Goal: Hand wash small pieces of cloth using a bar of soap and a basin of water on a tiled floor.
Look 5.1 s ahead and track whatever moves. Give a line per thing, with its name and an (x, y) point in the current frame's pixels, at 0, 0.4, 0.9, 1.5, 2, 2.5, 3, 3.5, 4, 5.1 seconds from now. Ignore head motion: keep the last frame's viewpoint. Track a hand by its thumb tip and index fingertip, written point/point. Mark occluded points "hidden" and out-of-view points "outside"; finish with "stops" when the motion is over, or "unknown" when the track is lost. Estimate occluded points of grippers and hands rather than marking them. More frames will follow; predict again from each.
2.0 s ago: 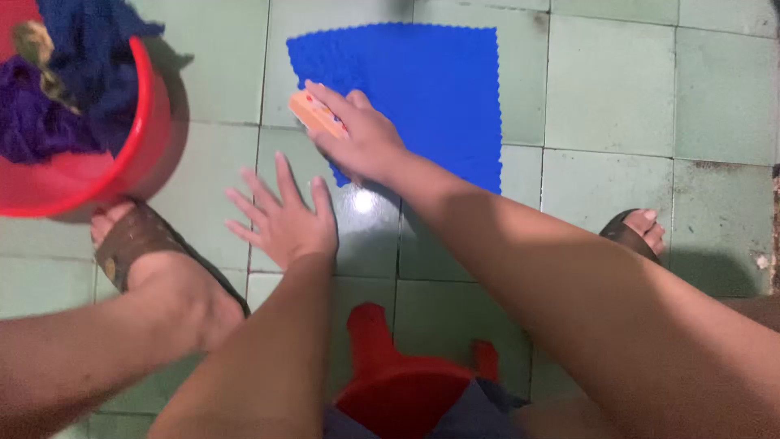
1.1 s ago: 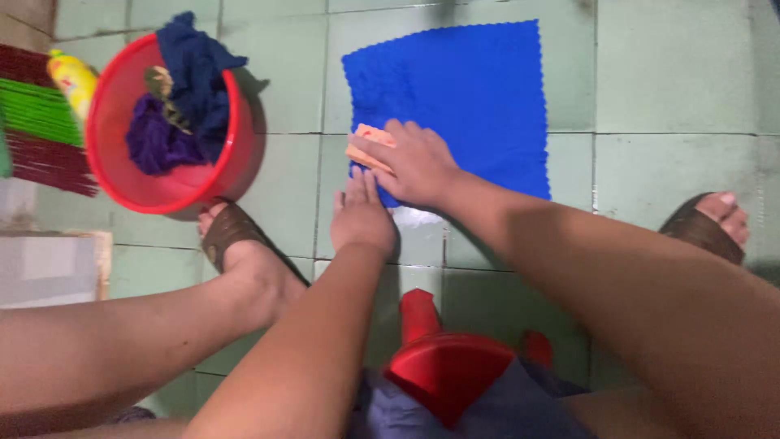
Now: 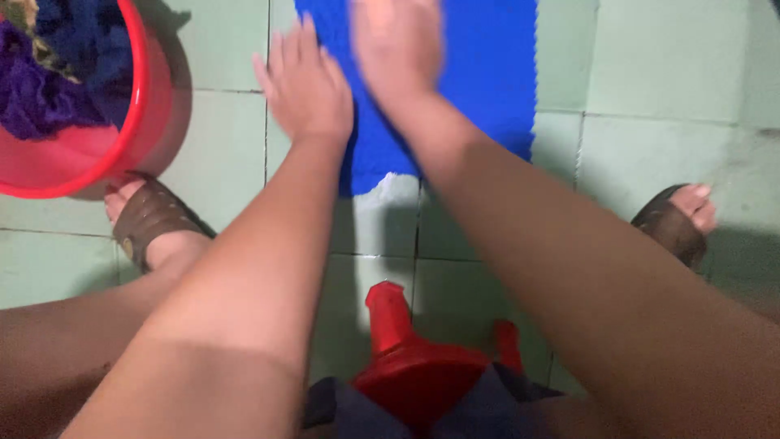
bright blue cloth: (445, 67) (418, 82) (429, 88) (430, 99) (439, 86) (439, 75) (447, 99) (449, 101) (455, 71) outside
orange scrub brush: (380, 15) outside outside outside outside (390, 73) (432, 188) (589, 181) (653, 291) (653, 291)
left hand: (326, 63)/(308, 29) (329, 69)/(306, 24) (341, 75)/(322, 26) (341, 73)/(322, 28) (337, 75)/(324, 31) (341, 67)/(302, 34) (344, 81)/(318, 43) (345, 82)/(318, 44) (406, 122)/(410, 111) outside
right hand: (357, 6)/outside (412, 11)/outside (361, 2)/outside (393, 1)/outside (380, 36)/outside (409, 66)/(424, 5) (488, 120)/(520, 78) (567, 136)/(605, 92) (456, 171)/(466, 125) outside

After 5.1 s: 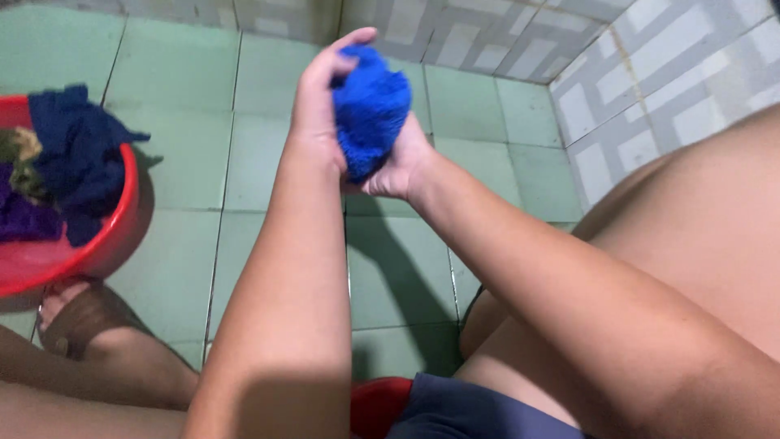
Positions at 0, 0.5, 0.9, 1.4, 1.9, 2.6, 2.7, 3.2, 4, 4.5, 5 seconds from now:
bright blue cloth: (369, 110) (377, 98) (385, 120) (346, 136) outside (252, 175) (284, 183) (296, 191) (256, 185) (312, 209) (294, 166)
red plastic basin: (43, 193) (43, 193) (43, 193) (43, 193) (43, 193) (234, 150) (277, 157) (290, 156) (290, 156) (313, 170) (312, 138)
navy blue cloth: (79, 152) (79, 152) (79, 152) (79, 152) (79, 152) (298, 139) (343, 171) (321, 155) (306, 169) (322, 179) (340, 156)
purple cloth: (24, 217) (24, 217) (24, 217) (24, 217) (24, 217) (227, 136) (269, 134) (278, 131) (278, 131) (278, 131) (301, 117)
olive camouflage cloth: (22, 161) (22, 161) (22, 161) (22, 161) (22, 161) (279, 121) (323, 141) (324, 137) (324, 137) (324, 137) (342, 120)
bright blue cloth: hidden hidden hidden hidden hidden hidden hidden (352, 146) (352, 146) (352, 146) (363, 130)
left hand: (347, 53)/(368, 34) (360, 62)/(394, 63) (344, 89)/(368, 107) (294, 91)/(314, 112) (74, 154)/outside (312, 202)/(321, 191) (337, 215)/(344, 209) (324, 174)/(266, 145) (314, 195)/(297, 183) (266, 169)/(239, 144) (253, 171)/(236, 171)
right hand: (378, 83)/(330, 109) (346, 67)/(350, 72) (412, 54)/(386, 91) (359, 77)/(352, 102) (275, 156)/(283, 167) (369, 110)/(379, 131) (356, 130)/(360, 139) (320, 224)/(322, 168) (313, 236)/(306, 191) (331, 174)/(333, 171) (364, 148)/(359, 153)

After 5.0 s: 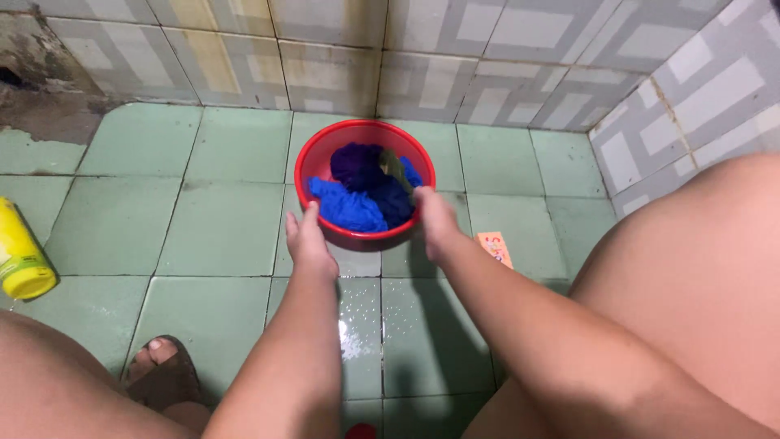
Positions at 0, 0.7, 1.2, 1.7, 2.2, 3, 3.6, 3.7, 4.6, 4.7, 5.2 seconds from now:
bright blue cloth: (347, 207) (331, 191) stops
red plastic basin: (364, 182) (373, 107) stops
navy blue cloth: (390, 199) (374, 176) stops
purple cloth: (356, 163) (359, 144) stops
bright blue cloth: (412, 173) hidden hidden hidden outside stops
blue valve handle: hidden hidden hidden hidden hidden outside (372, 37) outside (350, 17) (353, 15) (349, 7)
left hand: (311, 211)/(295, 211) (373, 152)/(346, 70) (393, 159)/(385, 99) (418, 135)/(408, 72) (437, 50)/outside outside (395, 139)/(349, 70) (391, 133)/(337, 77) (385, 160)/(323, 113) (385, 161)/(325, 112) (380, 151)/(321, 106)
right hand: (412, 191)/(407, 195) (384, 180)/(389, 102) (394, 169)/(395, 97) (417, 149)/(422, 74) (496, 90)/(482, 22) outside (354, 56)/(386, 22) (346, 11)/outside (372, 46)/outside (375, 44)/outside (372, 40)/outside

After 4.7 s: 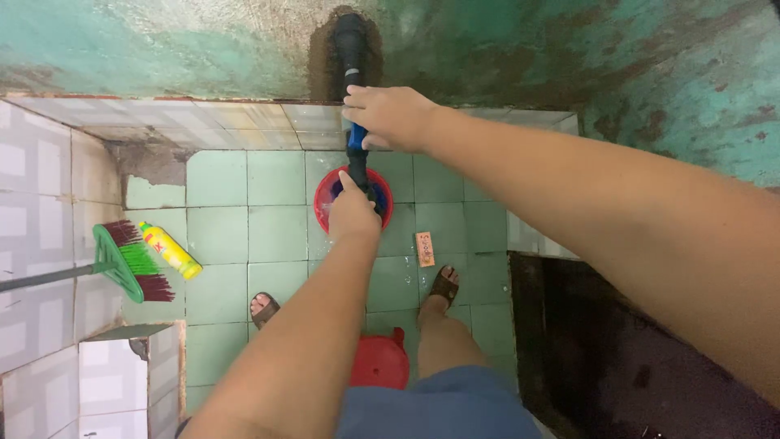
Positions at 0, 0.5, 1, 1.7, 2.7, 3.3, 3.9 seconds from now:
red plastic basin: (353, 202) (353, 202) (353, 202) (353, 202) (353, 202) (353, 202) (348, 221)
purple cloth: (374, 169) (374, 169) (374, 169) (374, 169) (374, 169) (374, 169) (358, 170)
bright blue cloth: (444, 110) (444, 110) (444, 110) (444, 110) (444, 110) (444, 110) (385, 223)
blue valve handle: (357, 130) (354, 129) (356, 100) hidden hidden hidden hidden
left hand: (369, 212)/(337, 172) (367, 206)/(334, 170) (375, 199)/(339, 162) (360, 205)/(349, 195) (361, 250)/(357, 219) (368, 257)/(355, 210) (349, 249)/(355, 232)
right hand: (369, 149)/(346, 113) (365, 149)/(346, 112) (340, 115)/(372, 97) (439, 259)/(454, 235) (358, 259)/(362, 222) (364, 245)/(377, 197) (374, 242)/(376, 234)

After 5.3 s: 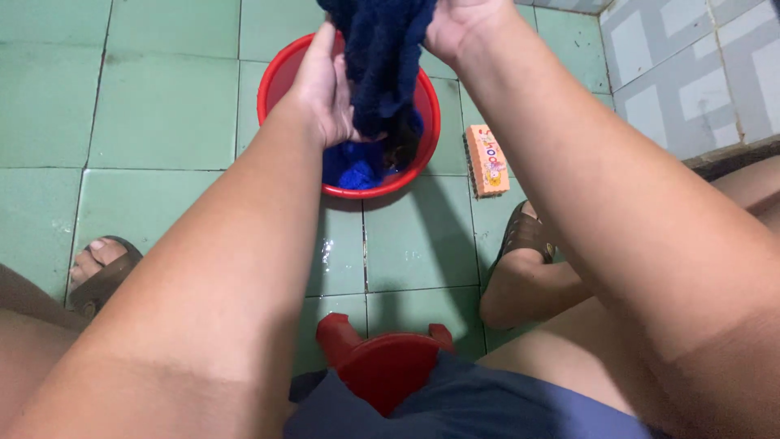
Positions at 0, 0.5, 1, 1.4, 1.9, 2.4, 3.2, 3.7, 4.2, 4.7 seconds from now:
bright blue cloth: (353, 166) (353, 166) (353, 166) (353, 166) (365, 160) (376, 155) (359, 151) (350, 150) (344, 183) (349, 165)
navy blue cloth: (381, 55) (365, 126) (338, 108) (341, 111) (341, 115) (338, 108) (296, 129) (292, 64) (305, 83) (302, 78)
purple cloth: hidden hidden (362, 66) (362, 66) (362, 66) (376, 75) (363, 118) (378, 95) stops
olive camouflage cloth: (397, 152) (397, 152) (397, 152) (397, 152) (397, 152) (381, 116) (357, 59) (366, 55) stops
bright blue cloth: (414, 123) (414, 123) (414, 123) (414, 123) (414, 123) (376, 101) (322, 70) (316, 63) (315, 81) (329, 71)
left hand: (330, 15)/(399, 47) (335, 14)/(326, 24) (358, 181)/(332, 93) (370, 188)/(334, 95) (350, 151)/(335, 90) (346, 125)/(344, 114) (291, 20)/(278, 22) (346, 158)/(338, 63) (350, 125)/(346, 80) (340, 148)/(350, 77)
right hand: outside/(381, 3) (369, 79)/(358, 100) (393, 169)/(372, 87) (374, 182)/(354, 87) (354, 166)/(353, 90) (376, 129)/(356, 113) (375, 92)/(367, 87) (359, 176)/(344, 107) (362, 193)/(350, 163) (362, 182)/(352, 117)

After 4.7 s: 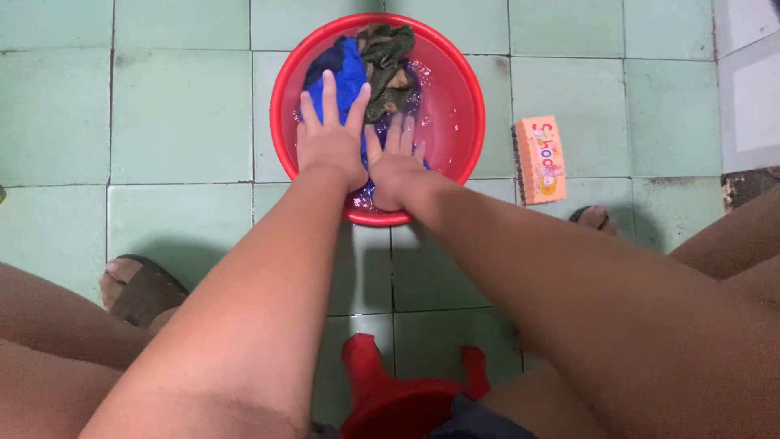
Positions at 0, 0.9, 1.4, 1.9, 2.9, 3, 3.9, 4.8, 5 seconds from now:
bright blue cloth: (368, 183) (372, 68) (378, 65) (371, 61) (398, 54) (396, 50) (388, 52) (411, 66) (406, 82)
navy blue cloth: (324, 61) (352, 125) (354, 109) (356, 104) (382, 120) (385, 128) (380, 136) (394, 149) (395, 161)
purple cloth: (400, 107) (408, 147) (428, 115) (431, 112) (433, 170) (433, 170) (433, 170) (453, 177) (453, 191)
olive camouflage cloth: (388, 69) (387, 105) hidden hidden hidden hidden hidden hidden hidden
bright blue cloth: (341, 83) (312, 103) (313, 84) (310, 84) (331, 75) (334, 75) (328, 77) (347, 146) (350, 158)
left hand: (358, 163)/(367, 84) (304, 46)/(293, 87) (350, 107)/(320, 63) (357, 116)/(327, 69) (372, 106)/(344, 63) (374, 108)/(348, 65) (369, 111)/(341, 69) (381, 112)/(360, 104) (389, 125)/(367, 109)
right hand: (384, 197)/(372, 124) (388, 60)/(400, 49) (366, 127)/(371, 89) (368, 139)/(380, 101) (383, 125)/(389, 90) (385, 126)/(405, 112) (392, 128)/(398, 110) (393, 127)/(408, 121) (402, 121)/(409, 125)

